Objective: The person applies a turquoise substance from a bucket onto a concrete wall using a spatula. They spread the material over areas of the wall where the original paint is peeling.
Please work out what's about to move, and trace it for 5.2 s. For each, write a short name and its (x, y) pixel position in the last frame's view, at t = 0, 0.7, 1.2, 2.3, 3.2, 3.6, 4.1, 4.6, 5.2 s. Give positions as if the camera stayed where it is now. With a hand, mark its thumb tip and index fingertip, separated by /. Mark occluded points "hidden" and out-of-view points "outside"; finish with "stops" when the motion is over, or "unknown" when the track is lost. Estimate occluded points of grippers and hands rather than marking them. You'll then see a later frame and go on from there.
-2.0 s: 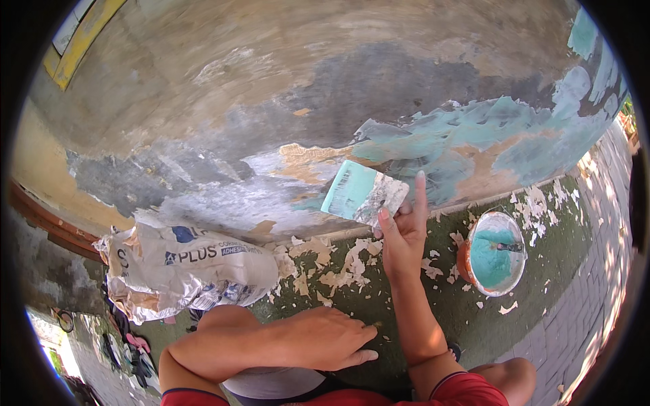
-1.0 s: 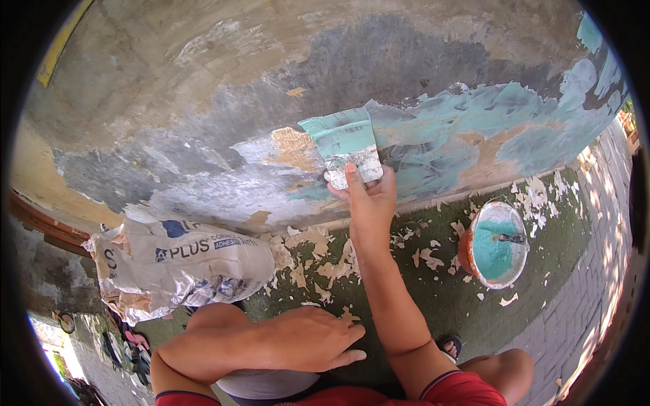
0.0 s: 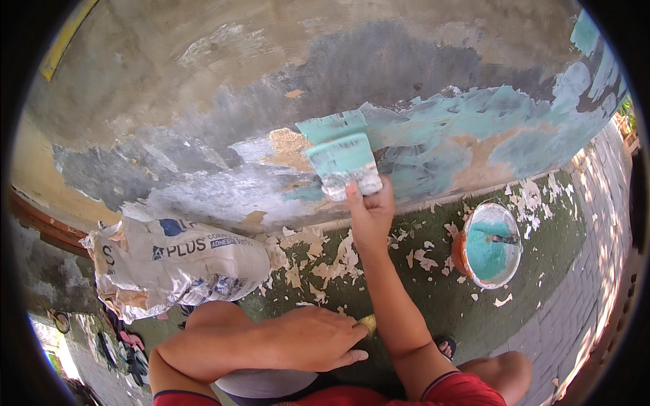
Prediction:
wide spatula coated in turquoise putty: (344, 166) (309, 148) (318, 185) (382, 171) (322, 133) (393, 71) (359, 93) (293, 123) (290, 155)
left hand: (365, 356)/(348, 335) (364, 352)/(350, 332) (365, 356)/(350, 336) (367, 358)/(352, 337) (375, 355)/(356, 337) stops
right hand: (351, 184)/(359, 176) (318, 168)/(328, 162) (321, 197)/(330, 191) (383, 185)/(389, 181) (345, 140)/(363, 133) (408, 79)/(430, 86) (373, 98)/(402, 101) (322, 128)/(349, 123) (319, 158)/(337, 145)

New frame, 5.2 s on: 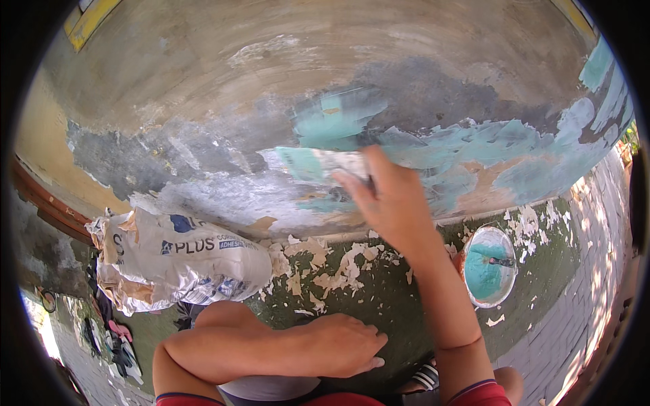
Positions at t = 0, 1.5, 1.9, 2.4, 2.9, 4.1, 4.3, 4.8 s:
wide spatula coated in turquoise putty: (322, 165) (347, 151) (423, 147) (403, 168) (398, 161) (338, 160) (373, 198) (379, 194)
right hand: (349, 172)/(366, 162) (368, 157)/(385, 151) (436, 154)/(447, 150) (412, 176)/(414, 169) (407, 173)/(410, 167) (350, 177)/(352, 166) (377, 209)/(378, 199) (384, 202)/(383, 193)

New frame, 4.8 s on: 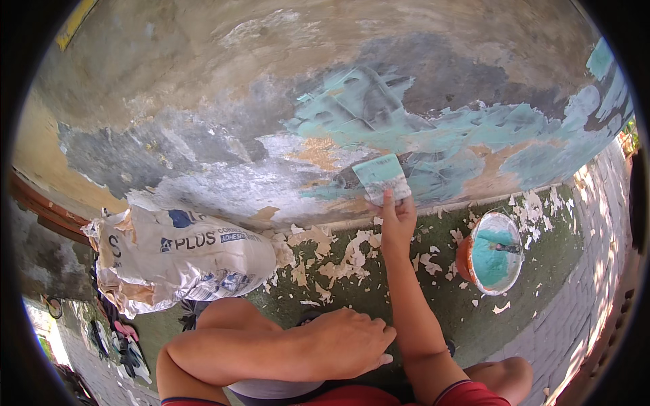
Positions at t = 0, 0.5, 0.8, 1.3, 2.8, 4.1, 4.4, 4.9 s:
wide spatula coated in turquoise putty: (382, 180) (353, 159) (426, 186) (426, 160) (336, 162) (399, 163) (510, 161) (467, 151)
left hand: (388, 359)/(371, 340) (386, 357)/(374, 339) (388, 358)/(378, 340) (390, 358)/(378, 341) (392, 355)/(380, 335) (393, 353)/(378, 332) (394, 353)/(385, 328) (397, 349)/(382, 327)
right hand: (388, 188)/(386, 179) (367, 173)/(368, 169) (425, 201)/(427, 192) (433, 173)/(438, 171) (365, 176)/(372, 166) (419, 177)/(423, 174) (513, 174)/(514, 175) (480, 163)/(484, 164)

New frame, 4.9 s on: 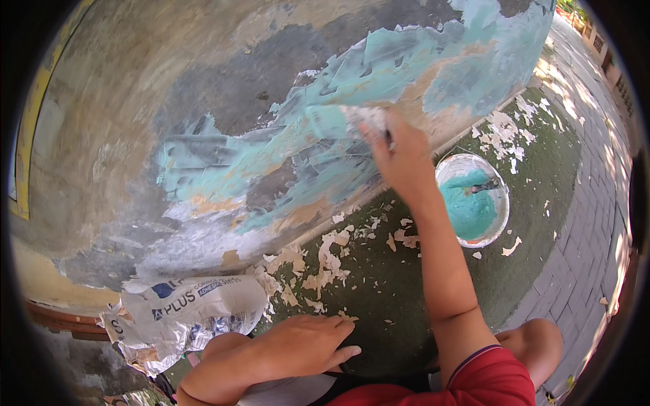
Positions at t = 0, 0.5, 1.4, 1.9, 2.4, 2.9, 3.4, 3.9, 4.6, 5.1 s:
wide spatula coated in turquoise putty: (347, 122) (397, 112) (453, 131) (470, 200) (460, 203) (472, 205) (472, 183) (300, 243) (249, 238) (267, 237)
left hand: (358, 351)/(344, 330) (358, 350)/(349, 327) (350, 353)/(342, 326) (375, 343)/(358, 323) (291, 288)/(277, 276) unknown
right hand: (369, 125)/(379, 122) (410, 117)/(419, 113) (471, 134)/(478, 133) (471, 219)/(471, 216) (460, 217)/(461, 212) (480, 201)/(482, 196) (493, 183)/(485, 185) (316, 240)/(312, 239) (266, 235)/(264, 241) (287, 243)/(291, 255)

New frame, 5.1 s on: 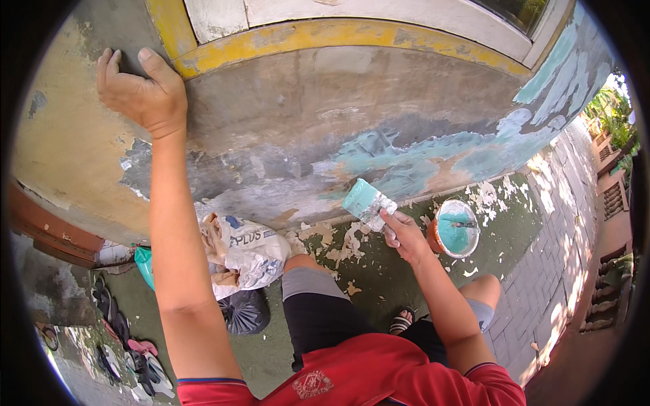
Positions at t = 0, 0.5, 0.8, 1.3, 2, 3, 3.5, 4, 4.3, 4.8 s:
wide spatula coated in turquoise putty: (369, 205) (354, 203) (338, 205) (343, 187) (350, 178) (365, 167) (357, 167) (335, 166) (352, 186) (366, 178)
right hand: (384, 212)/(380, 220) (370, 206)/(372, 218) (355, 203)/(359, 213) (352, 183)/(347, 189) (368, 181)/(359, 183) (380, 173)/(372, 173) (371, 168)/(365, 169) (355, 166)/(346, 167) (363, 187)/(360, 189) (375, 180)/(372, 181)

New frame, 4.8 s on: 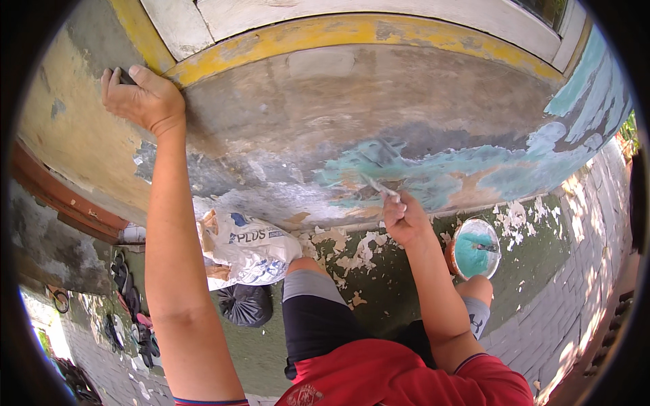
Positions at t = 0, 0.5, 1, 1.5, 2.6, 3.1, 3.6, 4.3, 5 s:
wide spatula coated in turquoise putty: (380, 188) (382, 178) (372, 181) (367, 213) (374, 184) (375, 182) (382, 186) (405, 194) (380, 210)
right hand: (390, 191)/(385, 192) (394, 179)/(390, 182) (387, 179)/(383, 182) (376, 217)/(384, 215) (385, 193)/(393, 191) (389, 190)/(394, 190) (391, 196)/(393, 190) (414, 201)/(421, 201) (378, 198)/(376, 203)

